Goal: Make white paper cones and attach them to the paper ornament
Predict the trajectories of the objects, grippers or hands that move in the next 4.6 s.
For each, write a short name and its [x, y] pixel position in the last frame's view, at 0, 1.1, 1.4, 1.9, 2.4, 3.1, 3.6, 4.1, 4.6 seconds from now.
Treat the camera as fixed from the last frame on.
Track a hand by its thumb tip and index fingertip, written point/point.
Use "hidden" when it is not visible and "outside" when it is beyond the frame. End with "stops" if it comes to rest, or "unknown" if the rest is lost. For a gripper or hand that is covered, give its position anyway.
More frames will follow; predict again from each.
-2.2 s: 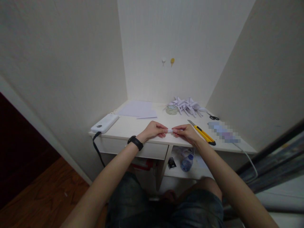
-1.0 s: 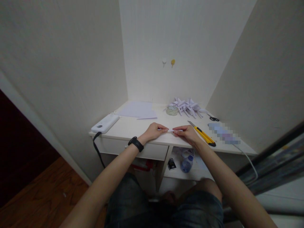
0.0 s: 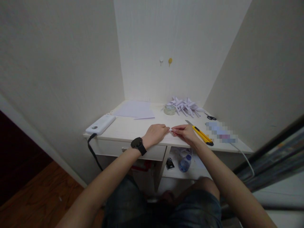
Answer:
white paper sheet for rolling: [170, 130] [168, 116] [167, 104] [164, 104] [165, 108] [167, 108] [168, 109] [168, 113] [169, 114]
yellow utility knife: [201, 134] [201, 134] [196, 126] [190, 103] [178, 104] [178, 104] [179, 104] [167, 100] [164, 101]
left hand: [169, 131]/[167, 131] [168, 117]/[165, 119] [170, 108]/[167, 106] [166, 108]/[165, 108] [166, 111]/[165, 111] [166, 111]/[165, 111] [169, 111]/[167, 112] [166, 112]/[167, 113] [166, 111]/[166, 113]
right hand: [172, 131]/[172, 129] [184, 122]/[185, 119] [194, 130]/[198, 130] [183, 110]/[183, 108] [173, 112]/[172, 107] [174, 113]/[172, 108] [173, 111]/[173, 109] [164, 108]/[167, 108] [165, 109]/[165, 110]

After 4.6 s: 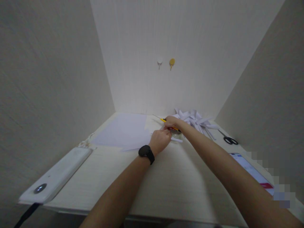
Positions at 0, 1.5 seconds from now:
white paper sheet for rolling: [173, 139] [169, 134]

